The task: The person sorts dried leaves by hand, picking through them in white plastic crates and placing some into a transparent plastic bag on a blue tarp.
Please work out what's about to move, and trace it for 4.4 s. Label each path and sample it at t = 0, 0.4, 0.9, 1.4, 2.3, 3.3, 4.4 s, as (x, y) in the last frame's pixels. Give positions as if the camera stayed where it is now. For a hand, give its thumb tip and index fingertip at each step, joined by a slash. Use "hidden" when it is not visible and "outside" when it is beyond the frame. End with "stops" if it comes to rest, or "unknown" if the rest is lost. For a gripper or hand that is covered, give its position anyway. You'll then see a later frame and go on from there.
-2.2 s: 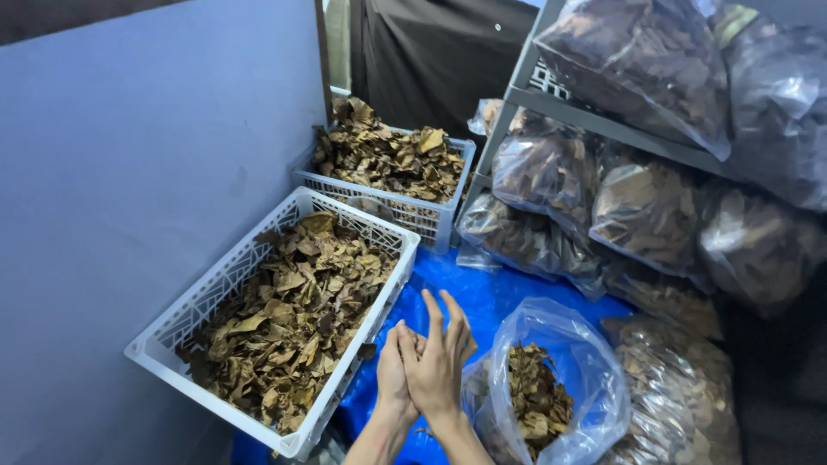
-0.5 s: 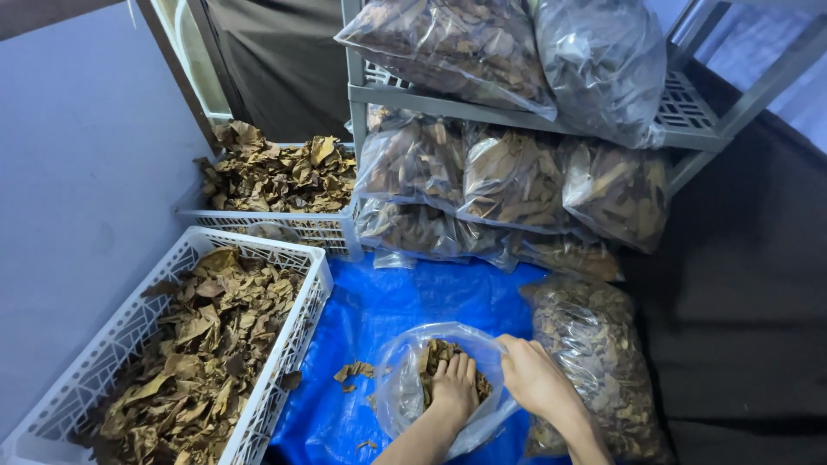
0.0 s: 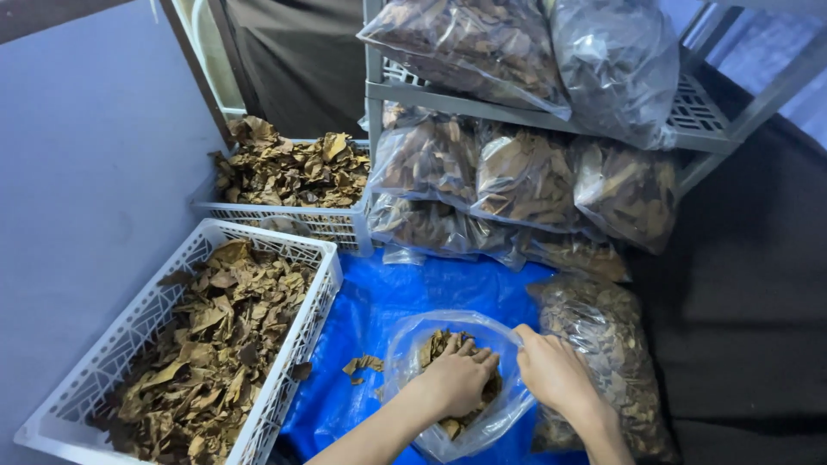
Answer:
open transparent plastic bag of leaves: (455, 382) (455, 379) (462, 370) (457, 373) (461, 361) stops
handful of dried leaves: hidden hidden hidden hidden hidden (229, 351) (276, 337)
left hand: (478, 382)/(500, 352) (392, 352)/(361, 331) (406, 360)/(422, 349) (403, 361)/(392, 332) (234, 396)/(203, 348) (229, 399)/(203, 345) (266, 325)/(290, 315)
right hand: (528, 351)/(516, 339) (444, 382)/(441, 361) (434, 386)/(430, 351) (443, 375)/(427, 345) (242, 372)/(235, 343) (237, 322)/(232, 315) (261, 350)/(255, 319)

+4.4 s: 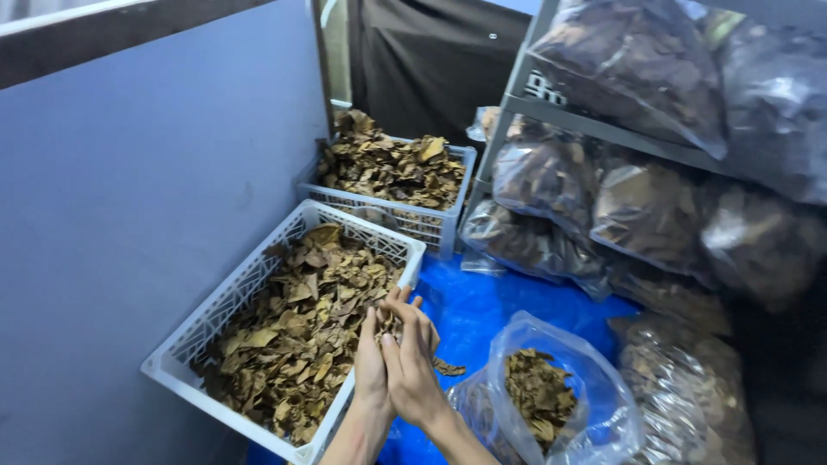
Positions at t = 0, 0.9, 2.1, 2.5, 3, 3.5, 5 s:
open transparent plastic bag of leaves: (543, 398) (543, 398) (527, 396) (530, 398) (537, 406) (542, 398) (537, 379)
handful of dried leaves: (392, 325) (443, 354) hidden hidden hidden hidden hidden
left hand: (376, 312)/(399, 306) (427, 307)/(431, 331) (572, 417)/(564, 395) (563, 425)/(560, 397) (611, 424)/(615, 390) (520, 387)/(471, 354) (321, 345)/(326, 336)
right hand: (387, 336)/(383, 305) (469, 323)/(458, 321) (623, 385)/(605, 369) (622, 383)/(619, 396) (641, 392)/(627, 378) (517, 390)/(524, 348) (516, 393)/(502, 355)

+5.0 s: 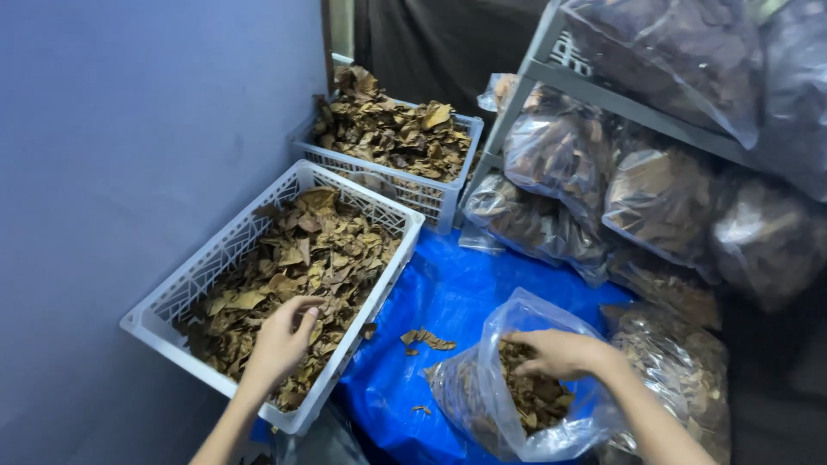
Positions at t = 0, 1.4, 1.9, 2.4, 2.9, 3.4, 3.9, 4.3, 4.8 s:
handful of dried leaves: hidden hidden (332, 283) (334, 288) (417, 328) (427, 356) (425, 351) (459, 339) hidden
left hand: (318, 311)/(323, 302) (323, 333)/(314, 279) (323, 335)/(314, 280) (306, 257)/(327, 251) (395, 301)/(415, 286) (408, 323)/(434, 318) (408, 325)/(428, 332) (446, 284)/(447, 331) (568, 360)/(551, 332)
right hand: (514, 374)/(501, 335) (356, 283)/(348, 268) (350, 257)/(341, 244) (362, 302)/(343, 279) (409, 340)/(399, 324) (423, 343)/(413, 302) (420, 345)/(410, 317) (541, 376)/(522, 352) (603, 343)/(590, 333)

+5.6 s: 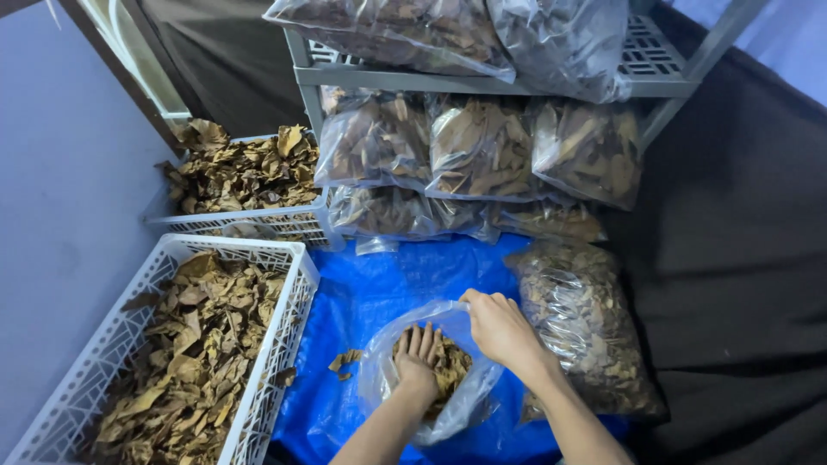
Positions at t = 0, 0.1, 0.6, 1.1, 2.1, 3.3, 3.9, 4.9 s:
open transparent plastic bag of leaves: (430, 372) (431, 368) (435, 356) (443, 343) (451, 334) stops
handful of dried leaves: hidden hidden hidden hidden hidden (185, 369) (183, 358) (290, 353)
left hand: (429, 377)/(439, 333) (430, 373)/(439, 330) (454, 389)/(413, 385) (398, 405)/(406, 367) (221, 430)/(189, 378) (196, 387)/(148, 351) (134, 351)/(154, 337) (285, 331)/(306, 326)
right hand: (475, 310)/(464, 303) (486, 310)/(469, 300) (486, 287)/(472, 279) (471, 293)/(481, 257) (242, 393)/(214, 355) (222, 350)/(196, 348) (211, 338)/(175, 334) (283, 354)/(270, 351)

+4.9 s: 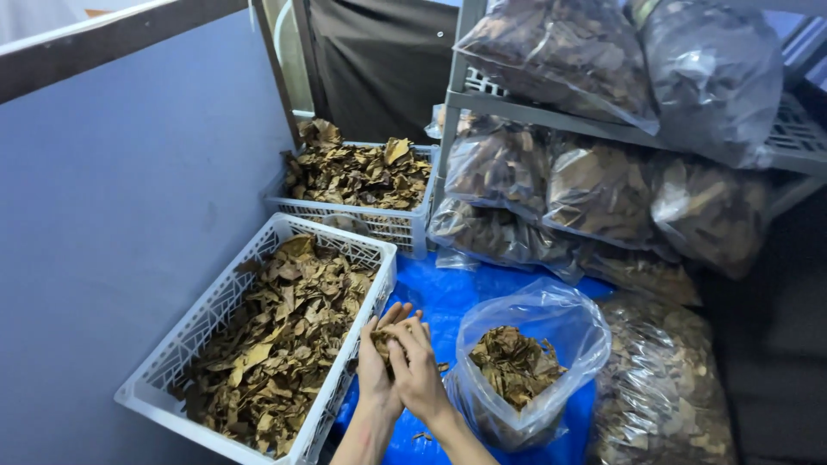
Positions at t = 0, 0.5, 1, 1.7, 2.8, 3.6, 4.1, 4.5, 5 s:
handful of dried leaves: (388, 341) (418, 326) (424, 340) (442, 335) hidden hidden hidden hidden hidden
left hand: (381, 321)/(399, 321) (403, 319)/(425, 325) (408, 311)/(415, 332) (420, 282)/(442, 273) (475, 324)/(477, 348) (382, 324)/(384, 308) (298, 417)/(286, 342) (298, 408)/(281, 347) (293, 407)/(276, 344)
right hand: (391, 340)/(376, 335) (418, 328)/(415, 298) (416, 323)/(416, 302) (432, 317)/(418, 281) (480, 390)/(468, 354) (498, 364)/(482, 349) (315, 389)/(305, 352) (302, 388)/(291, 360) (312, 332)/(294, 317)

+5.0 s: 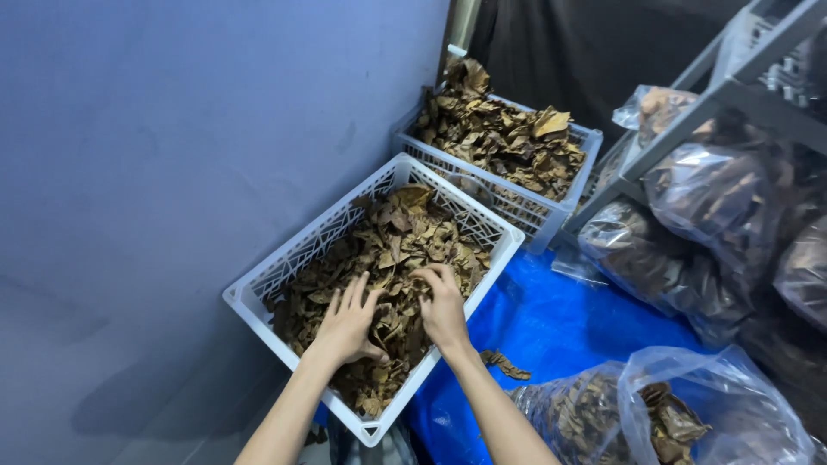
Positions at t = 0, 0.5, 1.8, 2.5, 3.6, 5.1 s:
open transparent plastic bag of leaves: (653, 413) (653, 413) (653, 413) (653, 413) (653, 413) (658, 440)
handful of dried leaves: (401, 305) (461, 298) (473, 334) (517, 370) (546, 381) hidden
left hand: (386, 365)/(382, 294) (429, 268)/(445, 261) (485, 312)/(477, 347) (528, 340)/(533, 331) (526, 350)/(538, 372) (630, 435)/(626, 406)
right hand: (423, 296)/(411, 274) (472, 292)/(469, 271) (476, 378)/(486, 355) (522, 373)/(521, 347) (570, 364)/(576, 322) outside/(765, 452)

